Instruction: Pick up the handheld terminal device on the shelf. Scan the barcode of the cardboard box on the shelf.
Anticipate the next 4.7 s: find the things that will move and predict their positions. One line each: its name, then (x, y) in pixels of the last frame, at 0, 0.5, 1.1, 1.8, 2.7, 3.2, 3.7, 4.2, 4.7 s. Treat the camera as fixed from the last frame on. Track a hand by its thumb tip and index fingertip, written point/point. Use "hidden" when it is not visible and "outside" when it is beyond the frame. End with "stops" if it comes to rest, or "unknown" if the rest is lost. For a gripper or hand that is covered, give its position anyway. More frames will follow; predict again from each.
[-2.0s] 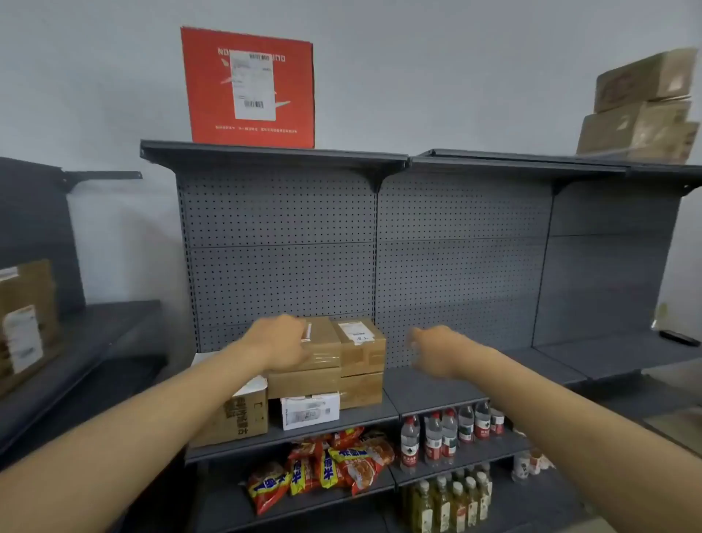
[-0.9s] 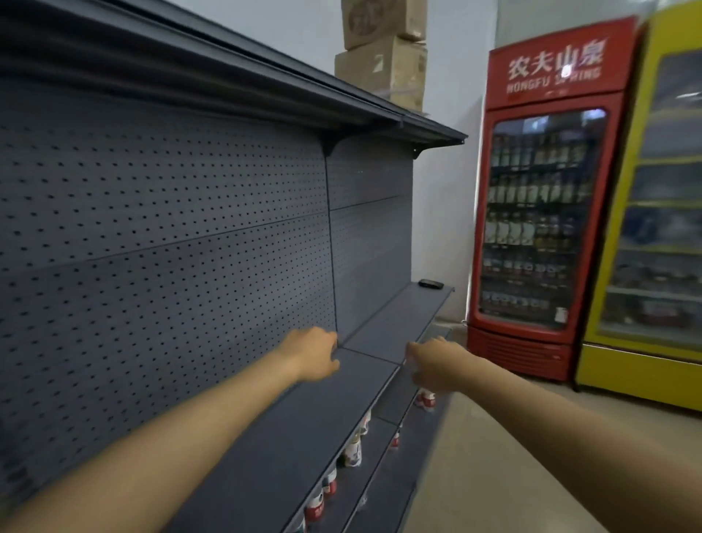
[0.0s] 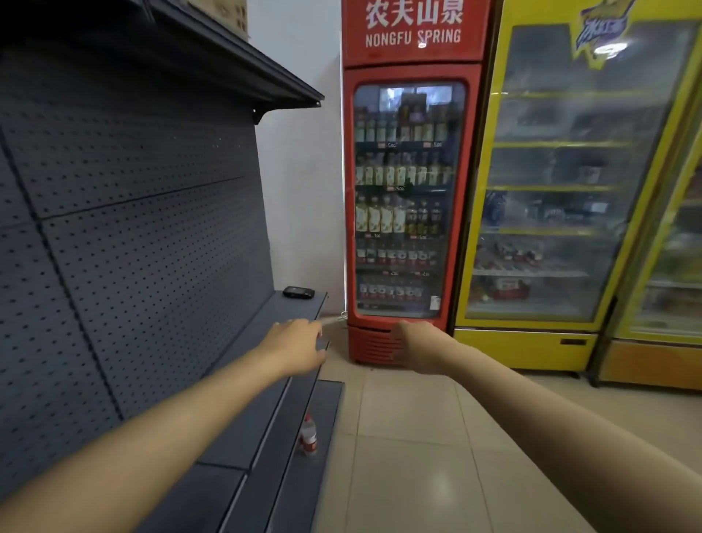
black handheld terminal: (298, 292) (298, 292) (298, 292) (298, 292) (298, 292) (297, 296) (286, 293) (267, 300) (284, 352)
left hand: (327, 348)/(320, 331) (326, 289)/(321, 283) (332, 258)/(326, 257) (303, 259)/(295, 260) (290, 289)/(279, 294) (289, 292)/(278, 298) (286, 292)/(276, 298) (287, 316)/(273, 326) (322, 371)/(317, 389)
right hand: (392, 353)/(396, 341) (368, 291)/(367, 281) (359, 258)/(356, 256) (319, 262)/(317, 260) (299, 289)/(302, 284) (300, 294)/(302, 289) (298, 288)/(289, 295) (284, 292)/(271, 302) (284, 329)/(291, 349)

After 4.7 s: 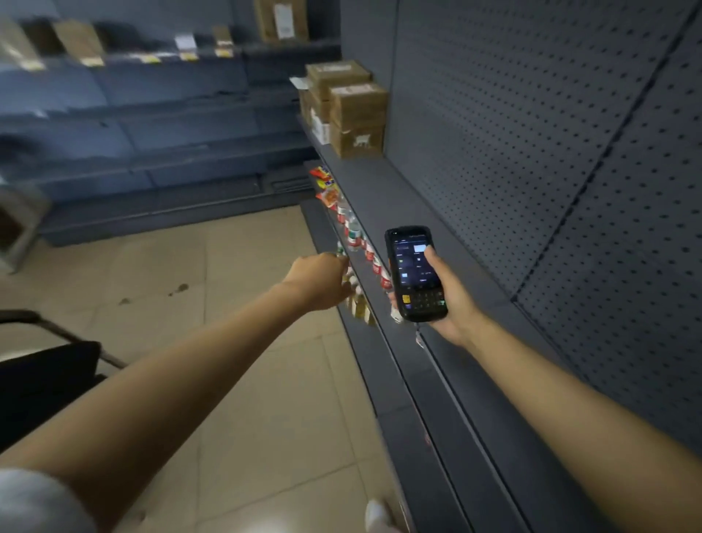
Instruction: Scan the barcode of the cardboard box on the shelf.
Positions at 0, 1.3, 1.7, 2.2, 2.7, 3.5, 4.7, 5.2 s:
black handheld terminal: (416, 274) (274, 137) (269, 115) (245, 107) (255, 99) (318, 79) (329, 102) (327, 106)
left hand: (352, 279)/(346, 265) (235, 139)/(231, 134) (230, 112)/(225, 110) (202, 87)/(200, 87) (233, 80)/(233, 80) (318, 61)/(323, 64) (332, 94)/(339, 88) (318, 104)/(328, 110)
right hand: (424, 254)/(400, 262) (268, 118)/(264, 127) (264, 99)/(261, 107) (240, 93)/(239, 100) (249, 88)/(255, 92) (316, 70)/(327, 82) (329, 90)/(341, 110) (327, 98)/(336, 111)

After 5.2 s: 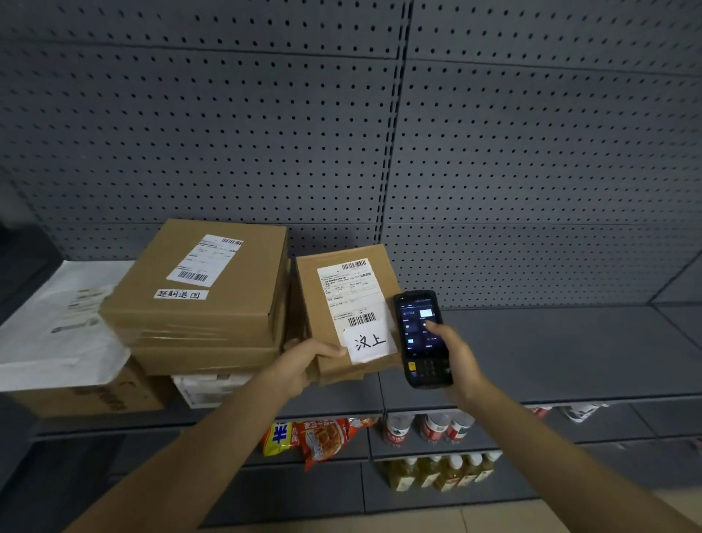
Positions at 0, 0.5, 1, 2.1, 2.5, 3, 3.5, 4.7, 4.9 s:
black handheld terminal: (422, 339) (424, 347) (443, 325) (301, 520) outside outside outside outside (403, 513)
small cardboard box labeled 汶上: (349, 311) (354, 309) (358, 245) (349, 261) (341, 272) (358, 288) (359, 280) (366, 285) (387, 290)
left hand: (347, 356)/(335, 342) (342, 349)/(339, 332) (345, 301)/(312, 250) (287, 353)/(262, 262) (277, 389)/(257, 277) (287, 417)/(275, 289) (300, 396)/(280, 284) (311, 387)/(289, 286) (338, 386)/(312, 297)
right hand: (423, 326)/(418, 328) (424, 338)/(420, 335) (426, 344)/(428, 311) outside/(253, 490) outside outside outside outside outside/(386, 468)

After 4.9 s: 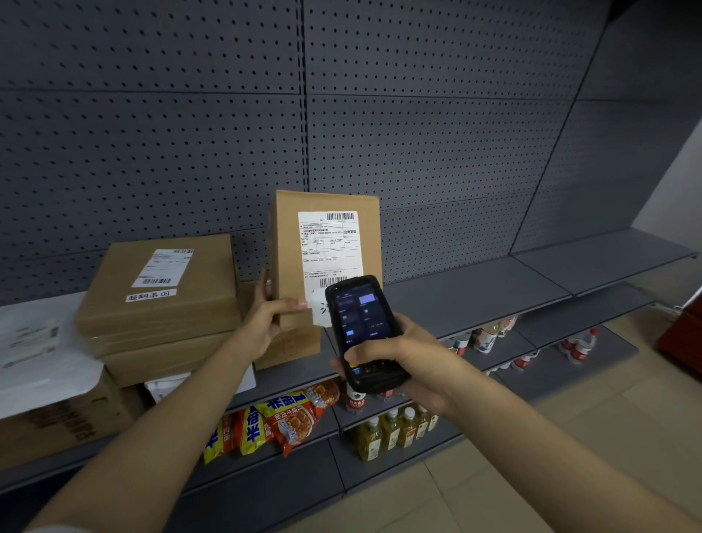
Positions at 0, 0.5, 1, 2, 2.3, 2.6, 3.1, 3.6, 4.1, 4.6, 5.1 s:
black handheld terminal: (366, 333) (409, 291) (424, 273) (402, 274) (353, 270) (313, 290) (308, 302) (310, 303) (325, 310) (351, 337) (354, 347)
small cardboard box labeled 汶上: (327, 257) (369, 271) (380, 274) (378, 288) (388, 284) stops
small cardboard box labeled 济宁: (293, 345) (293, 345) (293, 345) (293, 345) (293, 345) (293, 345) (278, 318) (276, 318) (288, 323) (304, 349) (305, 352)
left hand: (309, 313)/(272, 268) (362, 300)/(326, 278) (383, 281)/(369, 285) (378, 304)/(351, 292) (324, 290)/(308, 283) (274, 307)/(268, 294) (282, 312)/(255, 302) (294, 304)/(258, 300) (295, 314)/(252, 313) (315, 352)/(263, 355) (313, 365)/(276, 372)
right hand: (347, 365)/(353, 323) (395, 315)/(412, 280) (416, 287)/(422, 271) (396, 288)/(401, 270) (349, 284)/(350, 270) (311, 303)/(309, 289) (302, 315)/(307, 302) (303, 315)/(312, 301) (319, 321)/(327, 308) (348, 356)/(351, 333) (351, 370)/(354, 341)

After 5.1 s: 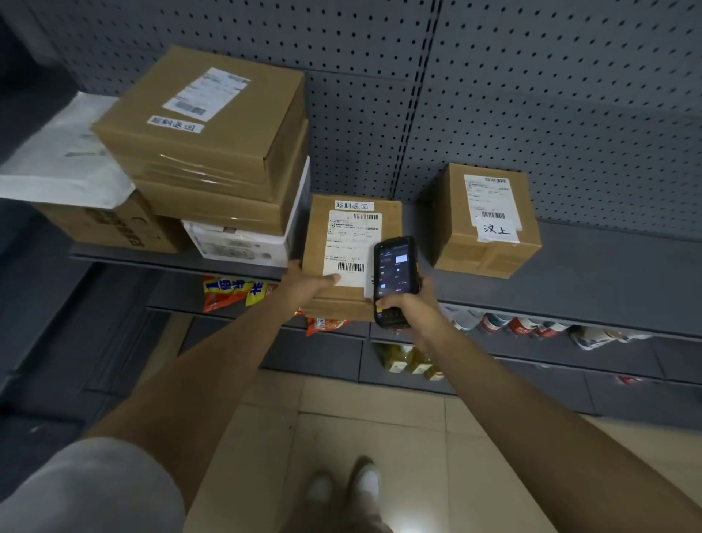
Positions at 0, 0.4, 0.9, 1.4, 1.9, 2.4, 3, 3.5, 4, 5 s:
black handheld terminal: (396, 281) (394, 292) (393, 303) (403, 297) (433, 291) (475, 320) (446, 327) (502, 293) (616, 227) (597, 187)
small cardboard box labeled 济宁: (352, 255) (352, 257) (354, 260) (364, 232) (404, 140) (431, 139) (415, 140) (443, 161) (514, 158) (508, 169)
left hand: (342, 278)/(306, 264) (335, 290)/(315, 276) (329, 299)/(320, 283) (330, 281)/(321, 247) (362, 214)/(339, 157) (383, 217)/(352, 154) (367, 218)/(339, 158) (403, 218)/(399, 198) (511, 179)/(495, 180) (518, 170)/(495, 185)
right hand: (376, 308)/(402, 273) (369, 322)/(396, 282) (369, 336)/(396, 297) (371, 332)/(407, 283) (400, 313)/(382, 281) (433, 340)/(412, 303) (401, 349)/(384, 300) (442, 332)/(496, 269) (575, 258)/(606, 216) (574, 207)/(585, 185)

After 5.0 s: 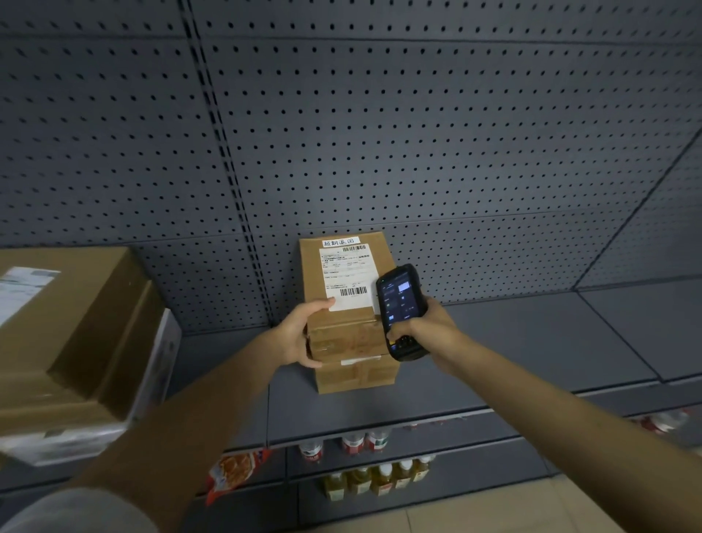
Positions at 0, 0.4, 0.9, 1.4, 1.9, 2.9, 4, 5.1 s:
black handheld terminal: (404, 312) (395, 305) (273, 286) (57, 325) (38, 328) (134, 415) outside outside
small cardboard box labeled 济宁: (349, 291) (346, 291) (374, 291) stops
large flat cardboard box: (49, 319) (49, 319) (49, 319) (49, 319) (44, 319) (78, 321) (214, 353) (185, 346)
left hand: (340, 305)/(335, 314) (334, 293)/(325, 311) (186, 273)/(185, 275) outside outside outside outside/(65, 416) (32, 531)/(32, 412)
right hand: (387, 338)/(397, 309) (376, 329)/(386, 302) (250, 319)/(268, 289) (27, 340)/(29, 337) (9, 344)/(17, 330) (80, 443)/(125, 382) outside outside

